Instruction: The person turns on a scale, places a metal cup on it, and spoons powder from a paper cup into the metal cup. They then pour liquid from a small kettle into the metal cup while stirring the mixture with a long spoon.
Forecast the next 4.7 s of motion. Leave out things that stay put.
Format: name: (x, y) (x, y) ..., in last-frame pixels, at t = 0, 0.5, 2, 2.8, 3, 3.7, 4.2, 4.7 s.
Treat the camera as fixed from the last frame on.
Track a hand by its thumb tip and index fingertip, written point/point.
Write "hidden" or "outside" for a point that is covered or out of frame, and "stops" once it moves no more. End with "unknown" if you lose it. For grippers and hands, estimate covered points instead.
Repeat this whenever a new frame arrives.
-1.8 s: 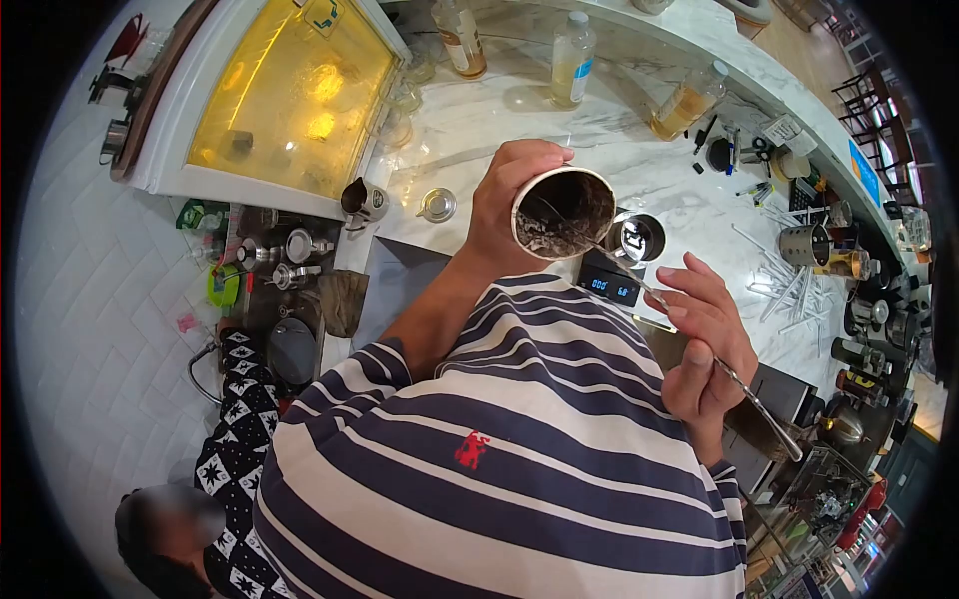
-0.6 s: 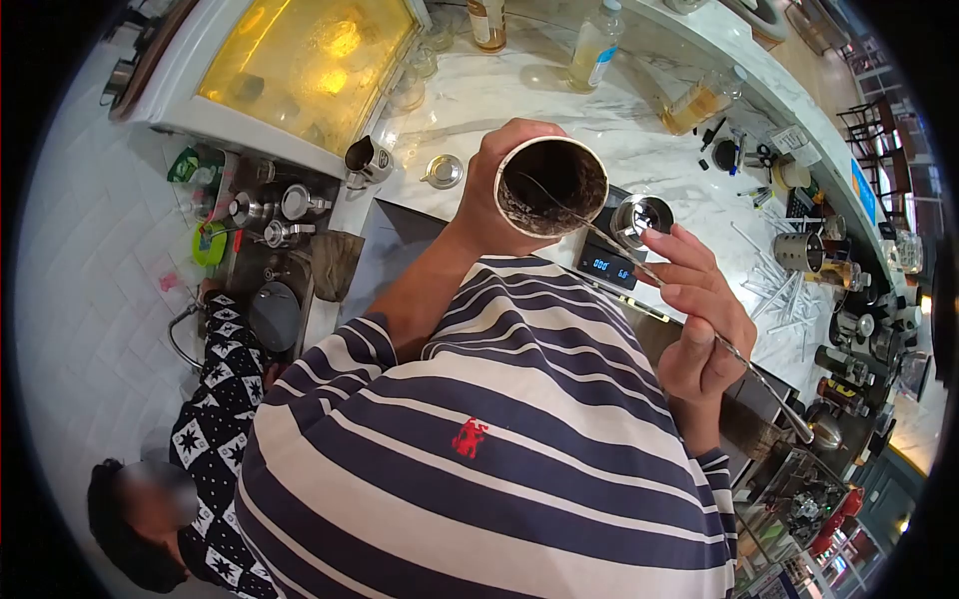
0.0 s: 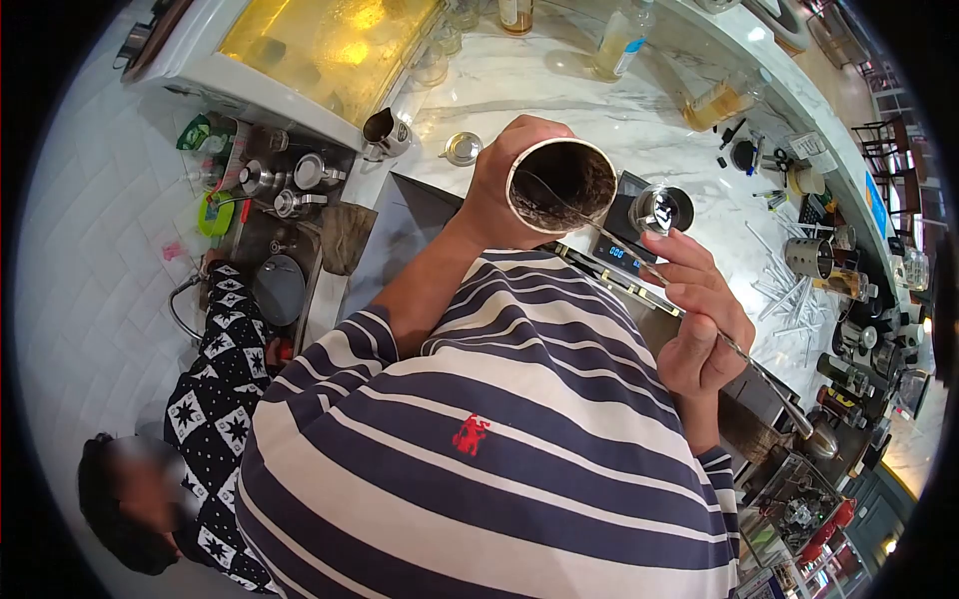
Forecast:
paper cup of dark powder: (560, 186) (564, 191) (606, 176) (611, 183) (616, 185) (629, 179) (626, 184) (649, 185)
long metal bar spoon: (677, 291) (676, 297) (762, 269) (746, 270) (758, 271) (759, 269) (752, 267) (797, 277)
left hand: (581, 218)/(575, 150) (580, 221)/(574, 151) (602, 202)/(613, 137) (609, 206)/(612, 147) (622, 213)/(618, 149) (638, 208)/(631, 144) (638, 214)/(623, 151) (658, 216)/(651, 145)
right hand: (701, 312)/(667, 291) (694, 318)/(673, 294) (800, 302)/(785, 288) (762, 283)/(743, 267) (775, 287)/(759, 271) (773, 283)/(759, 267) (767, 278)/(750, 267) (825, 316)/(814, 290)

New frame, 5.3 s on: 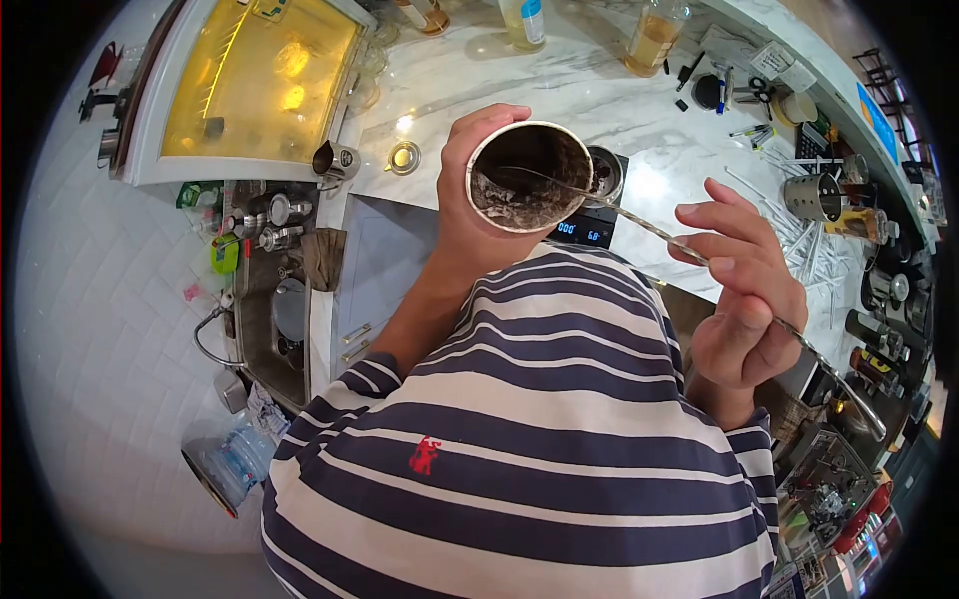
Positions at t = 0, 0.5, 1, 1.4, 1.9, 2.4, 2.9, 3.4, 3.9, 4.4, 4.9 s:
paper cup of dark powder: (529, 177) (530, 176) (531, 186) (547, 186) (547, 196) (544, 201) (553, 197) (560, 190) stops
long metal bar spoon: (697, 258) (699, 263) (705, 220) (706, 167) (707, 192) (715, 225) (732, 243) (736, 247) (726, 238) (725, 241) (719, 224)
left hand: (558, 204)/(497, 115) (555, 200)/(499, 113) (562, 205)/(510, 122) (575, 222)/(541, 128) (557, 246)/(561, 146) (550, 253)/(568, 151) (563, 245)/(576, 150) (572, 231)/(568, 137) (578, 235)/(574, 143) (582, 235)/(579, 144) (573, 234)/(578, 142)
right hand: (748, 309)/(715, 261) (706, 277)/(681, 251) (722, 212)/(681, 203) (744, 153)/(689, 168) (713, 180)/(674, 187) (696, 224)/(679, 216) (732, 255)/(713, 235) (750, 239)/(716, 229) (752, 235)/(711, 222) (749, 241)/(706, 232) (764, 229)/(728, 213)

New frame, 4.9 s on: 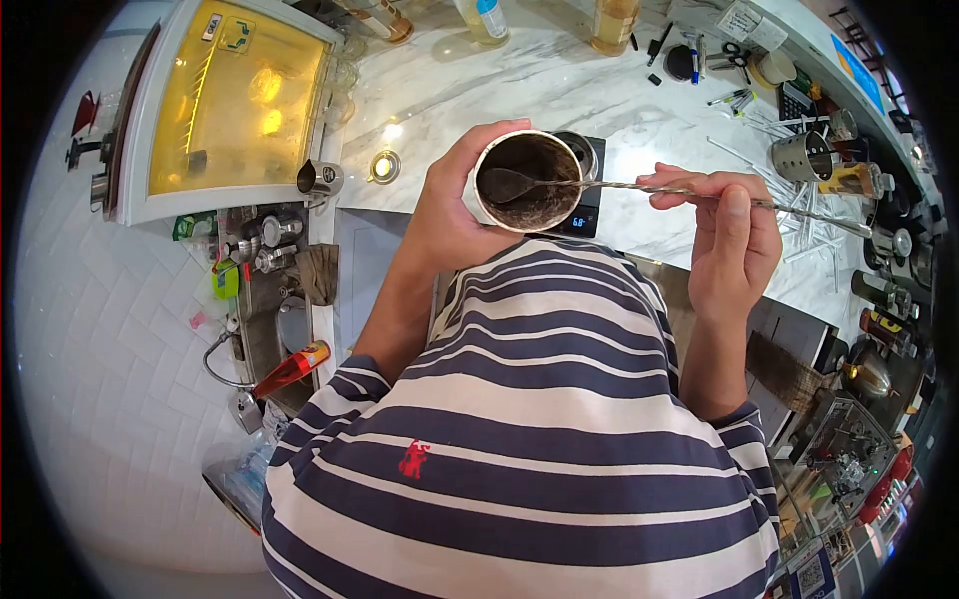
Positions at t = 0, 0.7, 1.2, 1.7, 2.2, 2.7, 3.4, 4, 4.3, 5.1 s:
paper cup of dark powder: (524, 181) (477, 155) (485, 160) (479, 168) (397, 164) (355, 147) (392, 147) (443, 152) (450, 156) (418, 119)
long metal bar spoon: (682, 192) (708, 188) (689, 193) (645, 171) (466, 142) (387, 132) (560, 151) (643, 200) (647, 203) (546, 107)
left hand: (539, 223)/(527, 129) (497, 180)/(466, 123) (504, 186)/(474, 128) (505, 194)/(466, 127) (430, 183)/(371, 127) (381, 167)/(334, 111) (403, 171)/(385, 119) (454, 179)/(436, 123) (461, 182)/(444, 127) (435, 151)/(410, 85)
right hand: (733, 191)/(691, 179) (741, 192)/(711, 181) (709, 198)/(679, 187) (697, 169)/(659, 164) (470, 132)/(452, 136) (394, 122)/(386, 127) (629, 161)/(599, 154) (670, 211)/(647, 196) (668, 211)/(643, 192) (616, 100)/(579, 95)

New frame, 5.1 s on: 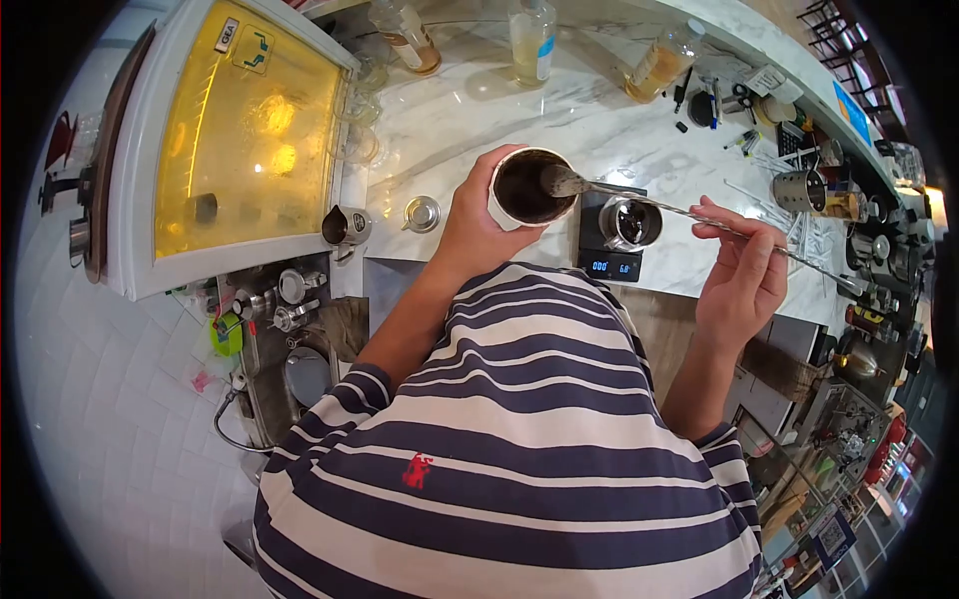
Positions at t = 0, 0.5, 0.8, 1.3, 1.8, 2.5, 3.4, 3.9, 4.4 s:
paper cup of dark powder: (530, 187) (478, 167) (465, 176) (450, 176) (437, 181) (470, 177) (538, 212) (548, 210) (547, 209)
long metal bar spoon: (706, 223) (621, 195) (580, 201) (549, 219) (533, 223) (663, 228) (726, 275) (737, 265) (726, 243)
left hand: (547, 223)/(523, 149) (496, 209)/(464, 129) (482, 212)/(446, 133) (470, 210)/(435, 133) (456, 215)/(420, 139) (486, 206)/(462, 145) (551, 235)/(528, 187) (564, 229)/(535, 187) (565, 224)/(532, 191)
right hand: (767, 237)/(734, 220) (669, 200)/(631, 184) (614, 204)/(587, 192) (582, 222)/(548, 208) (569, 232)/(537, 214) (731, 253)/(705, 238) (743, 283)/(724, 268) (754, 268)/(731, 259) (736, 241)/(722, 235)

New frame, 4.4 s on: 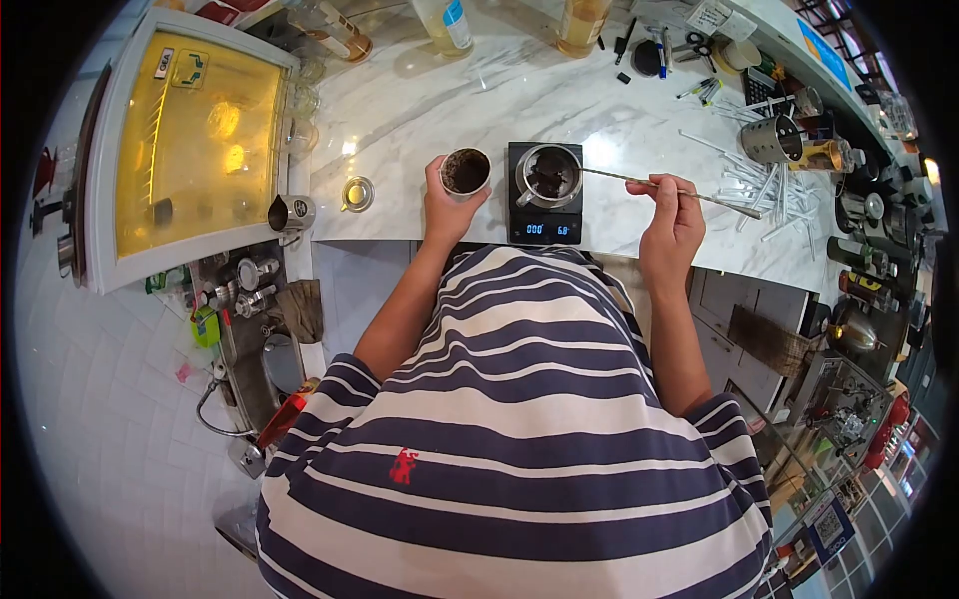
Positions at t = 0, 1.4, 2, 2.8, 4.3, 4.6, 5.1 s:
long metal bar spoon: (653, 184) (620, 110) (616, 112) (626, 108) (568, 137) stops
left hand: (487, 188)/(449, 158) (486, 197)/(439, 152) (503, 207)/(468, 163) (496, 203)/(465, 160) (334, 297)/(306, 282) (312, 338)/(286, 328) (243, 431)/(224, 410)
right hand: (664, 180)/(649, 176) (616, 82)/(607, 110) (617, 84)/(609, 103) (624, 103)/(624, 96) (419, 228)/(421, 210) (349, 243)/(352, 231) (263, 296)/(271, 286)

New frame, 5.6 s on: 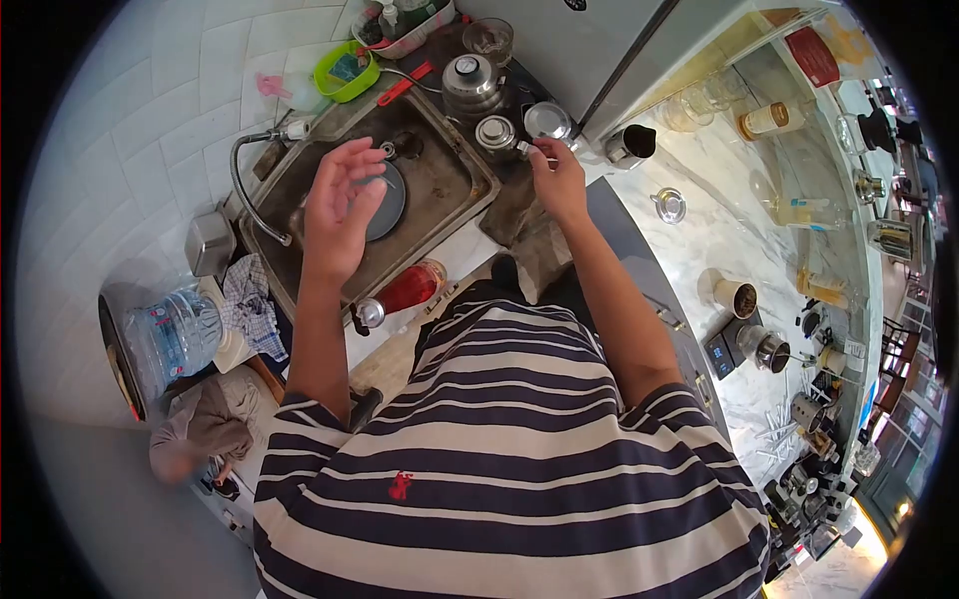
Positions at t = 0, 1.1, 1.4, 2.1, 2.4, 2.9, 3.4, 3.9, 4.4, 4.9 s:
small steel gooseneck kettle: (496, 138) (494, 139) (495, 141) (501, 141) (499, 133) (565, 166) (691, 287) (751, 406) (766, 427) (775, 417)
left hand: (377, 184)/(367, 141) (403, 183)/(395, 159) (405, 186)/(397, 163) (396, 190)/(390, 170) (390, 190)/(383, 168) (379, 167)/(373, 142) (450, 174)/(461, 109) (675, 343)/(705, 296) (703, 357)/(712, 329) (770, 319)/(780, 295)
right hand: (532, 149)/(534, 145) (511, 141)/(523, 146) (510, 140)/(522, 153) (515, 141)/(520, 157) (516, 133)/(516, 152) (596, 172)/(580, 190) (717, 308)/(700, 325) (763, 427)/(745, 431) (772, 446)/(759, 447) (781, 435)/(768, 432)

